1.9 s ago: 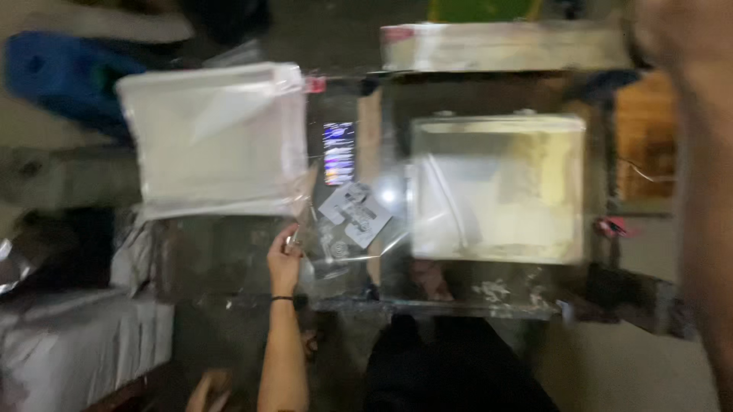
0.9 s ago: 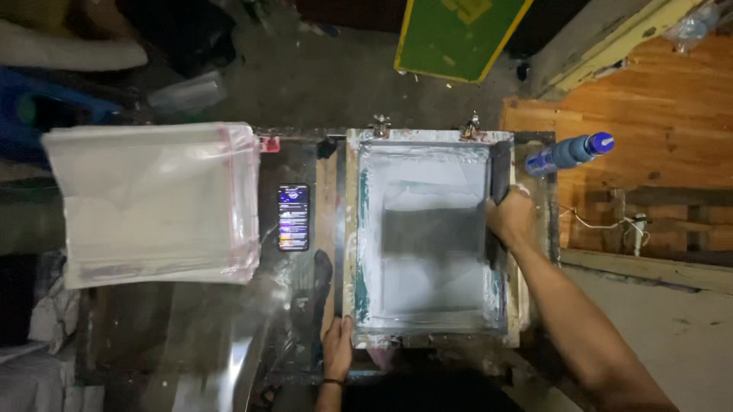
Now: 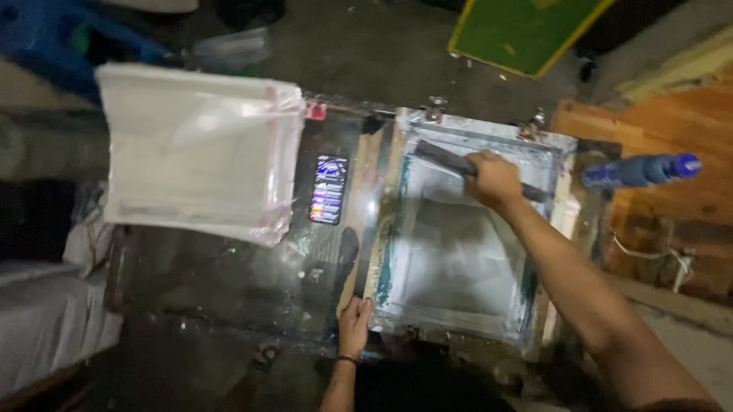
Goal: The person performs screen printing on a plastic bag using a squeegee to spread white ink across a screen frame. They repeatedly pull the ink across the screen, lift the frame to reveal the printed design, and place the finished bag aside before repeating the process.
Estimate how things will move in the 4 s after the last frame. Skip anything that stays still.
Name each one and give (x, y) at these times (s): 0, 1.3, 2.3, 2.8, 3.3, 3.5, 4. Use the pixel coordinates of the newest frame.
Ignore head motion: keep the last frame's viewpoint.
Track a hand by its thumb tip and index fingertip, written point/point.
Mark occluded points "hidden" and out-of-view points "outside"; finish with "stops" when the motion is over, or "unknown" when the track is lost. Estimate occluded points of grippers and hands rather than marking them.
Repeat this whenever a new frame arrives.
wooden screen printing frame: (470, 235) (467, 229) (470, 229) (465, 227) (440, 234) (449, 228) (450, 235)
dark squeegee: (479, 172) (484, 205) (482, 229) (504, 139) (518, 150) stops
dark ink container: outside outside outside outside outside outside (614, 384)
left hand: (369, 304)/(364, 322) (368, 303)/(370, 314) (368, 307)/(363, 326) (365, 306)/(358, 322) (357, 302)/(362, 297) (354, 300)/(359, 311) (356, 301)/(363, 307)
right hand: (470, 182)/(465, 169) (486, 212)/(471, 201) (477, 244)/(470, 230) (489, 161)/(491, 131) (487, 235)/(492, 224) (489, 370)/(492, 366) (586, 399)/(625, 409)

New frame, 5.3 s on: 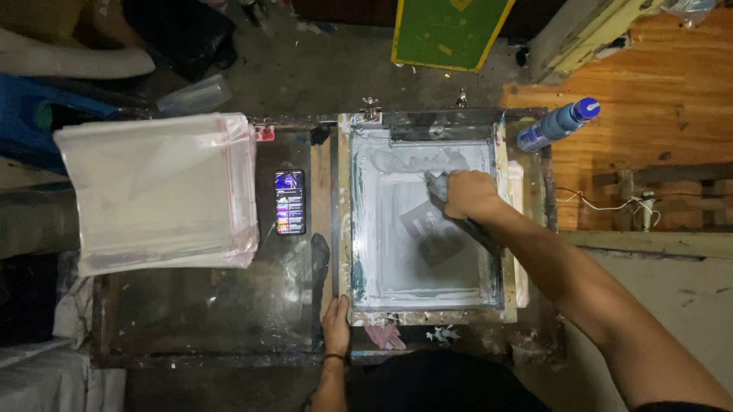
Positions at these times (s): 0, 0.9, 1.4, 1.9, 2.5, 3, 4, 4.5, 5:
wooden screen printing frame: (426, 217) (425, 217) (423, 219) (448, 222) (461, 157) (462, 160) (429, 219) (425, 212) (426, 213)
dark squeegee: (441, 126) (441, 126) (441, 126) (441, 126) (441, 126) (441, 126) (441, 126) (436, 124) (415, 126)
dark ink container: (460, 206) (483, 214) (602, 314) (585, 356) hidden hidden hidden hidden hidden
clear plastic bag: hidden hidden hidden hidden (440, 251) (368, 254) (240, 297) stops
left hand: (344, 303)/(348, 319) (344, 301)/(352, 311) (343, 297)/(340, 291) (329, 287)/(333, 287) (383, 287)/(383, 290) (295, 293)/(300, 290) (345, 302)/(344, 308) (349, 298)/(344, 316) (350, 304)/(353, 306)
right hand: (455, 211)/(459, 189) (483, 220)/(495, 201) (576, 326)/(626, 332) (567, 384)/outside (531, 199)/(544, 164) (525, 196)/(550, 170) (456, 303)/(450, 276) (443, 145)/(434, 126) (417, 140)/(408, 131)

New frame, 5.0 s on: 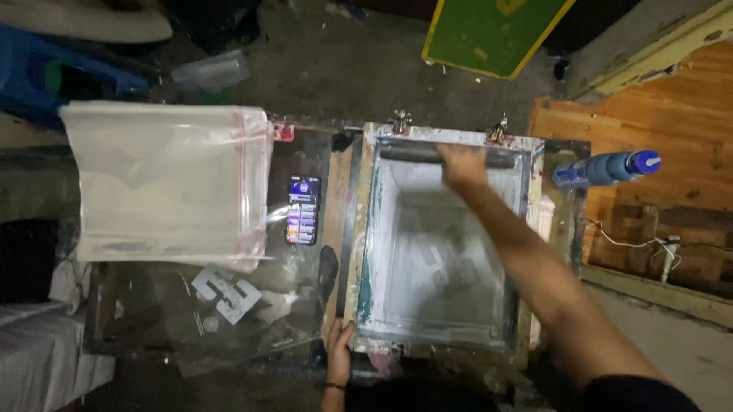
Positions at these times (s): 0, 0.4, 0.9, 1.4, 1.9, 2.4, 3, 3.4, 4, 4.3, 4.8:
dark squeegee: (447, 154) (451, 170) (510, 210) (438, 186) (434, 182) (421, 203) (447, 204) (455, 196) (428, 182) (435, 184) (448, 330)
left hand: (353, 329)/(356, 332) (353, 327)/(349, 335) (353, 331)/(355, 333) (353, 330)/(355, 334) (357, 329)/(354, 339) (357, 328)/(352, 340) (354, 332)/(351, 339) (355, 332)/(355, 315) (357, 328)/(354, 338) stops
right hand: (445, 166)/(436, 153) (457, 184)/(450, 169) (504, 214)/(519, 208) (443, 197)/(443, 183) (441, 193)/(431, 171) (414, 198)/(429, 189) (442, 193)/(463, 196) (463, 205)/(461, 192) (434, 195)/(422, 176) (439, 199)/(430, 174) (457, 328)/(443, 312)

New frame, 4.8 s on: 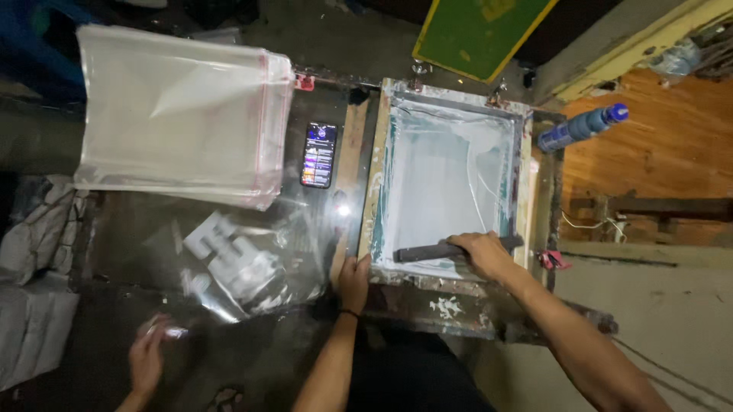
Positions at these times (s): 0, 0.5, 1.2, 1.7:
dark squeegee: (458, 248) (463, 187) (453, 256) (462, 152)
left hand: (369, 261)/(365, 271) (368, 258)/(366, 263) (370, 255)/(359, 252) (367, 258)/(363, 267)
right hand: (461, 258)/(446, 246) (461, 197)/(457, 183) (451, 270)/(444, 252) (461, 161)/(451, 154)

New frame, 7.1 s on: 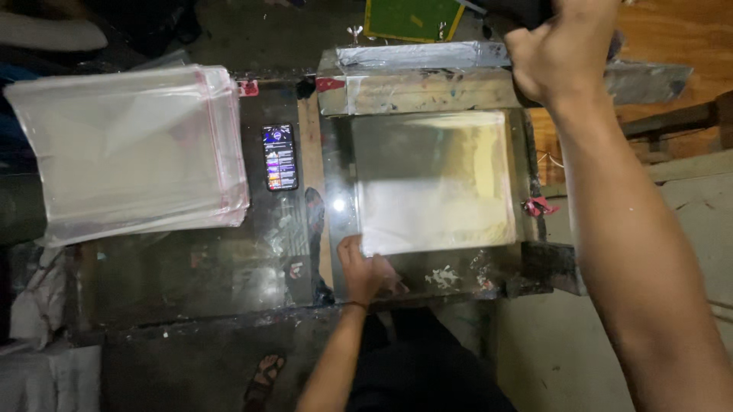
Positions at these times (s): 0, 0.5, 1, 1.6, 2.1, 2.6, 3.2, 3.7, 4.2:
wooden screen printing frame: (429, 80) (429, 72) (428, 50) (422, 54) (414, 51) (410, 42) (431, 48) (431, 148) (415, 163)
dark squeegee: (533, 11) (519, 5) outside outside outside outside outside (468, 86) (423, 134)
left hand: (375, 259)/(364, 241) (383, 224)/(356, 222) (386, 208)/(364, 214) (390, 201)/(369, 205) (374, 203)/(372, 202) (368, 201)/(372, 209) (371, 197)/(358, 199) (343, 238)/(344, 232) (347, 253)/(351, 257)
right hand: (531, 25)/outside (531, 9)/outside outside outside outside outside outside (472, 106)/(459, 89) (417, 150)/(416, 144)

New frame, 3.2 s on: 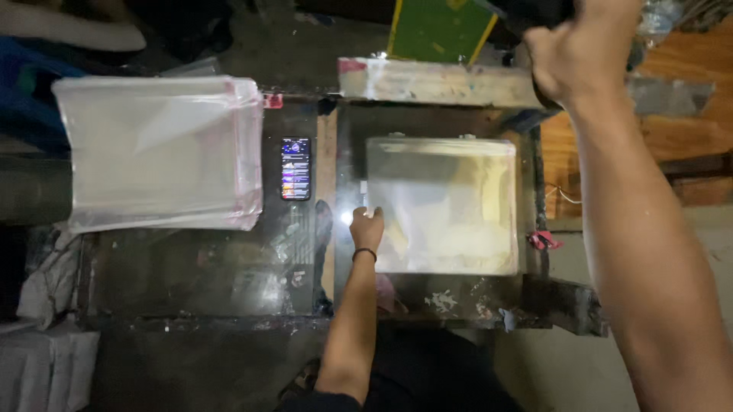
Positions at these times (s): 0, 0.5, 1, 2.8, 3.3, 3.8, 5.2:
wooden screen printing frame: (447, 82) (440, 174) (424, 186) hidden (428, 75) (416, 140) (424, 175)
dark squeegee: (544, 11) (480, 119) (434, 159) hidden hidden (502, 105) (438, 182)
clear plastic bag: (443, 206) hidden hidden (441, 213) (332, 221) (192, 232) hidden
left hand: (378, 215)/(365, 215) (347, 252)/(348, 246) (349, 267)/(353, 271) (375, 234)/(378, 241) (263, 261)/(269, 254) (326, 235)/(329, 215) (348, 263)/(347, 278)
right hand: (553, 27)/(559, 7) (482, 138)/(471, 121) (427, 174)/(426, 168) unknown

